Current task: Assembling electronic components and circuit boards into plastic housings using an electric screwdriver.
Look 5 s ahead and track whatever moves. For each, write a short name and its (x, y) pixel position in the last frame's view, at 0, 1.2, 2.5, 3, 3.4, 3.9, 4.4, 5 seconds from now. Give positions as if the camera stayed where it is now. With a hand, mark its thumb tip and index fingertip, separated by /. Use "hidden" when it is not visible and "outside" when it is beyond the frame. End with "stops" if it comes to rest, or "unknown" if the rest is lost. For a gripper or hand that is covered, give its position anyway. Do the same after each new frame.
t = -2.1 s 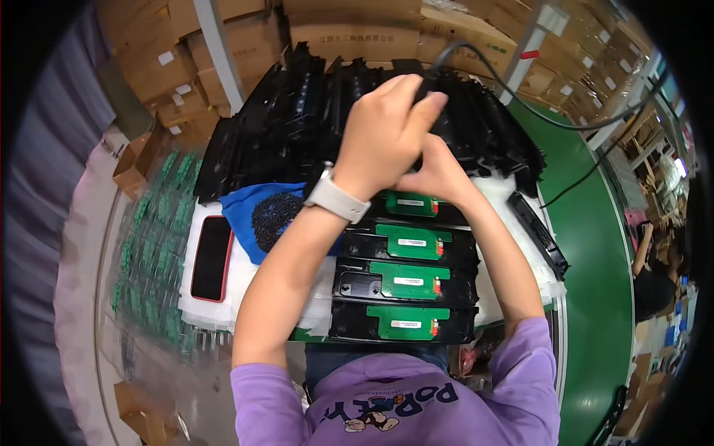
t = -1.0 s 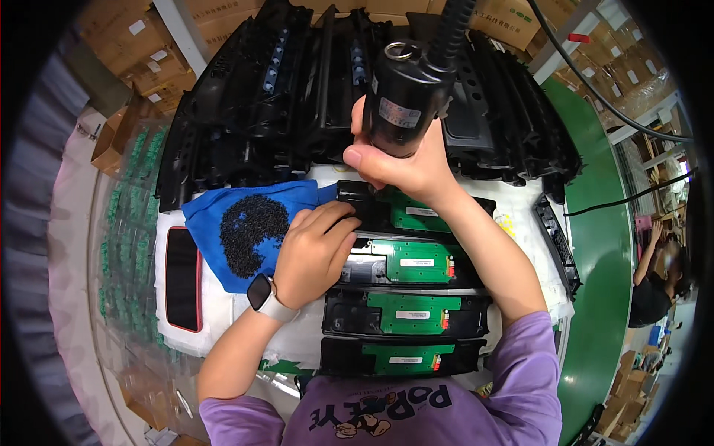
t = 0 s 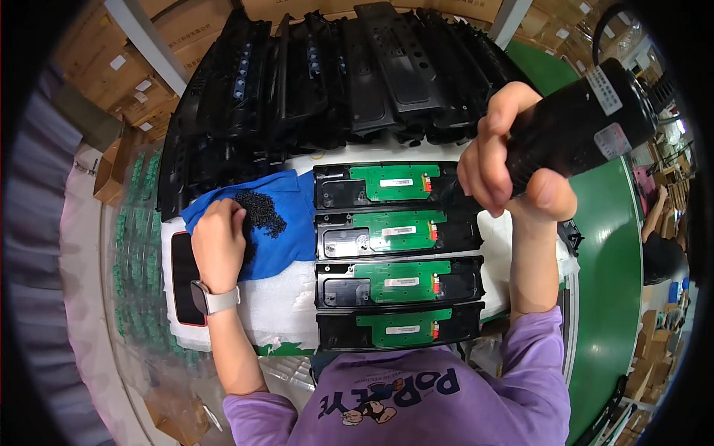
black electric screwdriver: (558, 136) (547, 179) (459, 135) (411, 135) (504, 143) (491, 147) (492, 154) (455, 155)
left hand: (240, 213)/(235, 212) (380, 237)/(385, 227) (360, 223)/(363, 220) (355, 220)/(361, 214) (355, 223)/(361, 215) (367, 239)/(367, 224) (365, 230)/(368, 218) (332, 206)/(345, 206)
right hand: (539, 190)/(488, 113) (620, 206)/(549, 122) (426, 144)/(411, 124) (362, 171)/(371, 155) (554, 128)/(486, 96) (533, 116)/(469, 101) (533, 117)/(480, 102) (391, 192)/(395, 160)

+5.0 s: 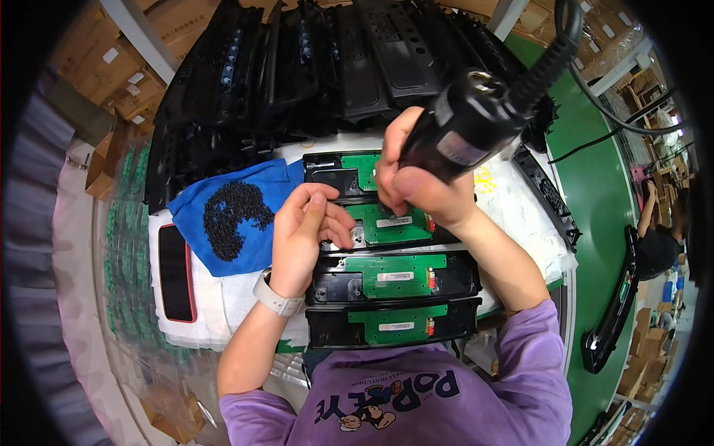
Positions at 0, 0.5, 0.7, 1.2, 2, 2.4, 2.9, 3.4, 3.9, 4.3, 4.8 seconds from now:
black electric screwdriver: (455, 139) (475, 134) (508, 135) (494, 140) (440, 110) (390, 123) (358, 123) (541, 125) (570, 141) (564, 150) (519, 130)
left hand: (323, 195)/(337, 195) (347, 207)/(348, 201) (348, 211)/(352, 212) (360, 228)/(359, 221) (286, 205)/(263, 184) (226, 213)/(219, 212) (213, 190)/(224, 192) (341, 184)/(352, 187) (377, 217)/(375, 206) (382, 227)/(379, 217) (381, 229)/(378, 221)
right hand: (386, 177)/(390, 145) (447, 168)/(406, 129) (563, 117)/(492, 82) (539, 108)/(474, 88) (406, 120)/(379, 107) (334, 162)/(333, 136) (308, 182)/(315, 160) (576, 138)/(485, 97) (622, 153)/(549, 82) (607, 168)/(517, 97) (545, 101)/(482, 79)

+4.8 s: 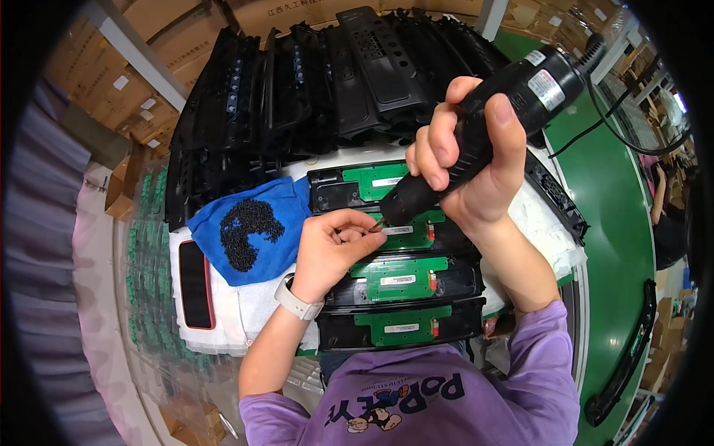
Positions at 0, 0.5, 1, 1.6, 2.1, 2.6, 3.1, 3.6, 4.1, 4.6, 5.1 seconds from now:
black electric screwdriver: (489, 128) (453, 116) (448, 117) (439, 142) (513, 143) (496, 144) (499, 146) (464, 139) (514, 158) (518, 179) (508, 163)
left hand: (382, 235)/(379, 228) (365, 223)/(365, 221) (361, 220)/(366, 224) (362, 222)/(363, 227) (371, 231)/(374, 228) (373, 236)/(375, 232) (328, 204)/(341, 199) (333, 211)/(338, 213) (361, 223)/(363, 232) (385, 248)/(377, 246) (348, 211)/(360, 211)
right hand: (510, 96)/(449, 85) (417, 136)/(408, 124) (409, 147)/(411, 139) (399, 184)/(400, 157) (576, 137)/(488, 105) (523, 109)/(469, 103) (459, 167)/(443, 144) (418, 165)/(424, 156) (483, 182)/(453, 153) (574, 162)/(511, 129) (503, 171)/(448, 152)

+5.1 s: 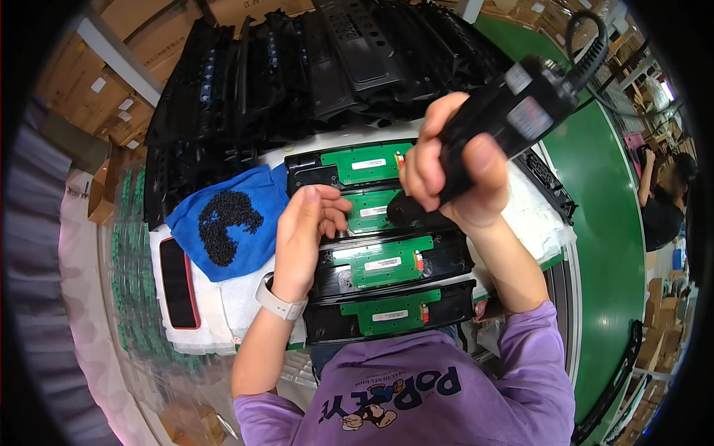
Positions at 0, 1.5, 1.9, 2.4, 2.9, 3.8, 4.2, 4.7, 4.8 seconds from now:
black electric screwdriver: (493, 134) (507, 149) (510, 133) (484, 150) (480, 186) (512, 160) (511, 112) (487, 109) (490, 109)
left hand: (327, 196)/(339, 195) (366, 228)/(369, 225) (334, 203)/(346, 203) (309, 189)/(324, 194) (326, 197)/(325, 197) (376, 235)/(376, 235) (301, 198)/(313, 188) (309, 191)/(322, 189) (316, 191)/(333, 190)
right hand: (489, 141)/(429, 126) (558, 136)/(487, 109) (513, 139)/(450, 127) (431, 189)/(429, 159) (418, 231)/(418, 177) (562, 140)/(503, 111) (489, 112)/(466, 103) (451, 116)/(450, 117) (453, 115)/(451, 118)

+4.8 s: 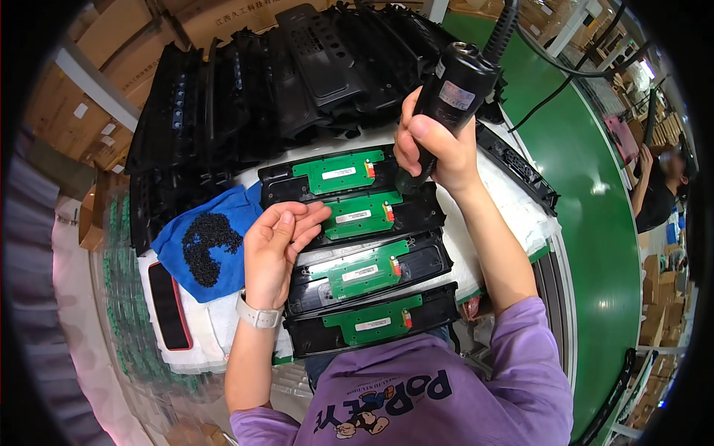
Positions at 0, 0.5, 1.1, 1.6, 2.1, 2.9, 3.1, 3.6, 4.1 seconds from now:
black electric screwdriver: (448, 109) (484, 158) (468, 162) (469, 162) (400, 125) (348, 148) (331, 171) (391, 126) (412, 127)
left hand: (286, 210)/(303, 206) (300, 206)/(335, 204) (338, 238)/(347, 239) (345, 246)/(345, 245) (268, 208)/(289, 207) (267, 209)/(278, 214) (275, 207)/(278, 207) (290, 216)/(292, 224) (313, 234)/(307, 231)
right hand: (409, 121)/(410, 124) (517, 179)/(437, 137) (532, 137)/(457, 117) (530, 134)/(462, 119) (383, 119)/(341, 126) (292, 212)/(298, 179) (289, 232)/(290, 200) (423, 146)/(331, 129) (479, 84)/(378, 76)

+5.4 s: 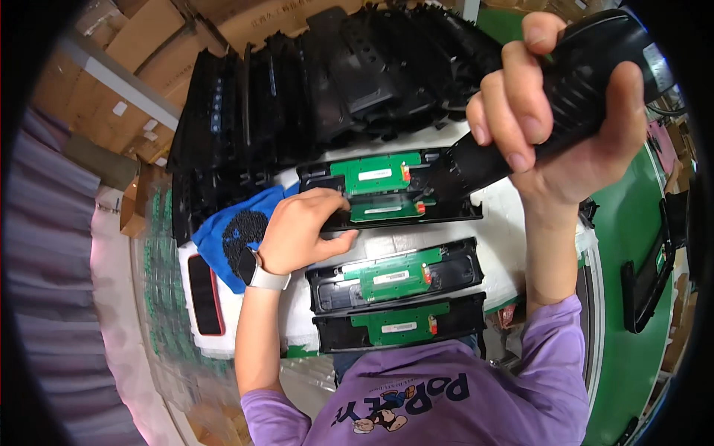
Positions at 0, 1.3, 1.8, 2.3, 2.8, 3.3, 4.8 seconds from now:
black electric screwdriver: (560, 103) (537, 138) (430, 114) (423, 101) (395, 104) (417, 105) (458, 136)
black plastic housing with green circuit board: (386, 211) (355, 177) stops
black plastic housing with green circuit board: (392, 278) (393, 257) (385, 222) stops
black plastic housing with green circuit board: (398, 326) (417, 301) (410, 261) stops
left hand: (352, 231)/(343, 206) (422, 333)/(412, 274) (427, 294)/(409, 233) (393, 261)/(387, 231) (392, 260)/(388, 230) (371, 252)/(371, 234) (355, 242)/(357, 232)
right hand: (648, 89)/(525, 26) (609, 64)/(484, 32) (375, 153)/(368, 124) (382, 112)/(385, 119) (356, 130)/(376, 143) (376, 129)/(364, 114) (477, 99)/(417, 93)

